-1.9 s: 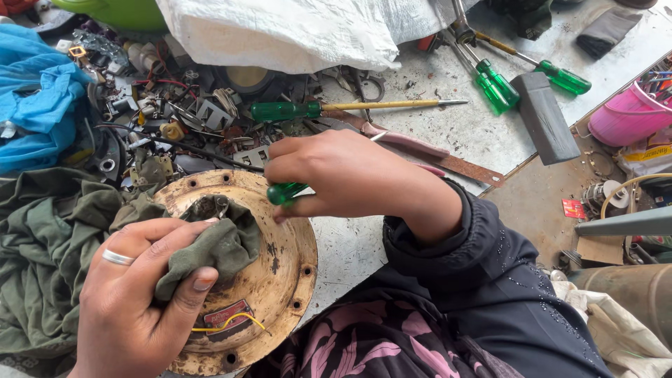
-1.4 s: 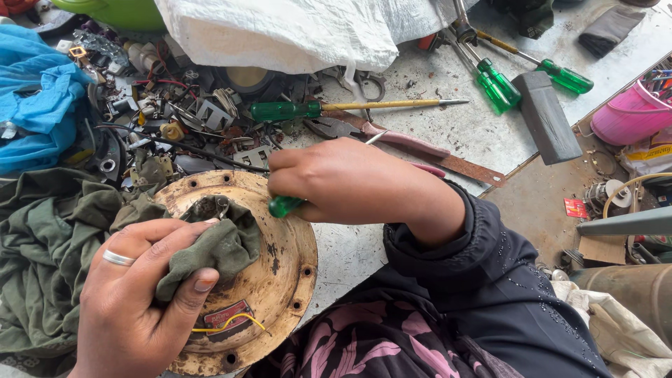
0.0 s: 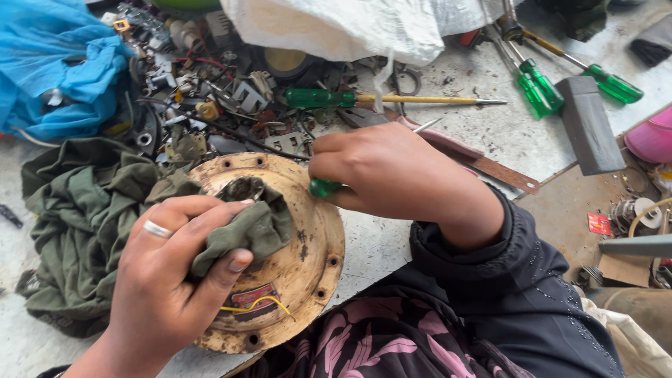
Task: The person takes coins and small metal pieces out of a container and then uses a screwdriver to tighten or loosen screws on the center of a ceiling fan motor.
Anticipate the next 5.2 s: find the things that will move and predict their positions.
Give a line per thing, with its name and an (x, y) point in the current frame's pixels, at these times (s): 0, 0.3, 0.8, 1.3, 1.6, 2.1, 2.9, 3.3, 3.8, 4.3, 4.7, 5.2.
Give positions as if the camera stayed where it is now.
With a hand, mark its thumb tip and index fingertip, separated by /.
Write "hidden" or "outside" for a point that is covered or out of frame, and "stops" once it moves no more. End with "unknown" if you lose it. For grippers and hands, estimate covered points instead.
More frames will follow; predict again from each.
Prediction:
small green-handled screwdriver: (327, 187) (324, 190) (320, 195) (324, 171) (319, 186) (316, 180) (292, 170) (286, 176) (317, 138) (307, 153) (310, 164) (316, 140)
olive green cloth: (116, 220) (113, 220) (113, 223) (106, 221) (103, 226) (106, 222) (105, 222) (103, 220) (100, 243) (107, 220) (186, 214) (179, 204)
round cream ceiling fan motor: (252, 252) (252, 252) (251, 253) (248, 257) (248, 258) (251, 257) (249, 258) (248, 255) (245, 264) (262, 259) stops
left hand: (248, 250)/(239, 206) (250, 251)/(240, 205) (248, 251)/(238, 206) (244, 249)/(236, 204) (242, 250)/(233, 205) (243, 249)/(232, 204) (242, 249)/(232, 202) (239, 248)/(231, 201) (247, 259)/(233, 211) (212, 253)/(216, 216) (191, 303)/(195, 271) (211, 251)/(199, 204)
right hand: (330, 197)/(324, 177) (333, 198)/(321, 180) (330, 199)/(322, 184) (327, 181)/(314, 159) (318, 199)/(310, 177) (324, 194)/(308, 171) (303, 186)/(263, 159) (298, 190)/(256, 165) (302, 149)/(276, 132) (301, 168)/(276, 143) (305, 186)/(277, 149) (279, 173)/(272, 148)

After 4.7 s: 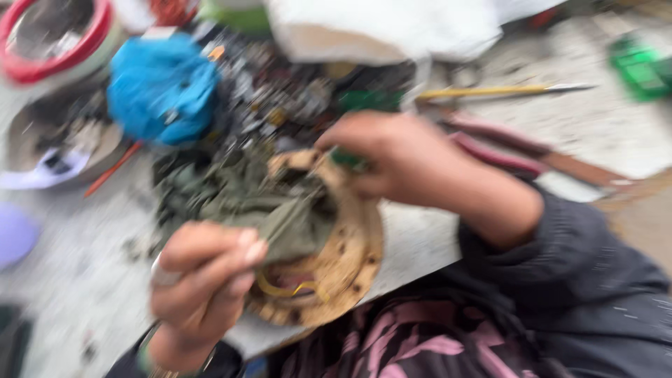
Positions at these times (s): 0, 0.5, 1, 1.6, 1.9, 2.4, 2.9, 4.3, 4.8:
small green-handled screwdriver: (351, 159) (342, 136) (339, 135) (395, 133) stops
olive green cloth: (242, 205) (241, 197) (151, 213) (205, 209) (205, 216) (200, 226) (182, 243) (153, 252) (154, 251)
round cream ceiling fan motor: (307, 239) (307, 239) (307, 239) (307, 239) (292, 246) (296, 239) stops
left hand: (245, 276)/(250, 251) (268, 237)/(257, 197) (196, 212)/(173, 173) (216, 220)/(194, 168) (197, 223)/(202, 189) (198, 207)/(197, 179) (232, 220)/(210, 196) (268, 243)/(245, 224) (270, 241)/(253, 230)
right hand: (346, 179)/(319, 147) (314, 169)/(306, 147) (312, 157)/(289, 94) (311, 192)/(292, 170) (311, 214)/(299, 194) (321, 207)/(304, 190) (311, 201)/(295, 188) (311, 260)/(302, 217) (315, 237)/(302, 206)

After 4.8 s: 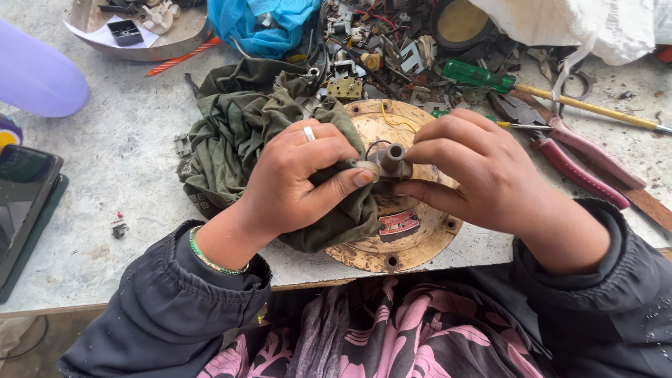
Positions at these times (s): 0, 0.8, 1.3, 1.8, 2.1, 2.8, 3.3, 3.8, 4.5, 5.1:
small green-handled screwdriver: (491, 123) (447, 128) (449, 128) (459, 201) (447, 242) (497, 151) (453, 200) (451, 197) (445, 199) (428, 206)
olive green cloth: (257, 147) (299, 145) (319, 150) (315, 157) (321, 155) stops
round cream ceiling fan motor: (391, 187) (393, 193) (408, 192) (407, 193) (406, 195) (414, 196) (408, 198) (409, 197) (406, 197) (403, 196)
left hand: (370, 178)/(354, 162) (347, 170)/(346, 123) (396, 179)/(404, 151) (305, 161)/(325, 131) (352, 199)/(379, 149) (382, 230)/(379, 158) (368, 235)/(372, 161) (367, 237)/(371, 161) (364, 241)/(368, 160) (365, 244)/(363, 163)
right hand: (404, 192)/(411, 156) (466, 135)/(464, 122) (473, 129)/(458, 109) (476, 219)/(454, 197) (470, 266)/(435, 243) (526, 163)/(535, 131) (483, 219)/(445, 184) (477, 217)/(442, 177) (461, 217)/(443, 185) (467, 230)/(439, 188)

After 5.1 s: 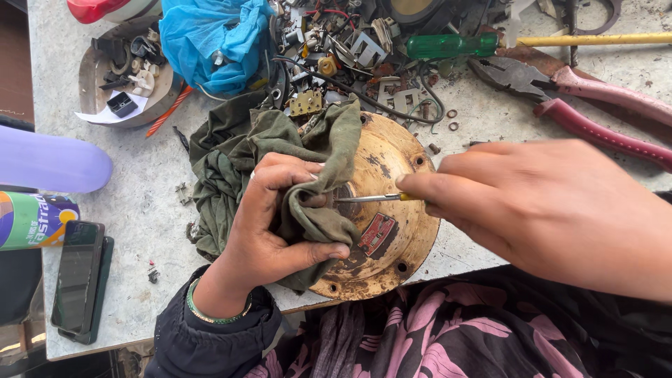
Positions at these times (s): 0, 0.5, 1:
small green-handled screwdriver: (412, 196) (427, 201) (429, 204)
right hand: (454, 220)/(410, 178) (442, 231)/(425, 179) (446, 232)/(432, 185)

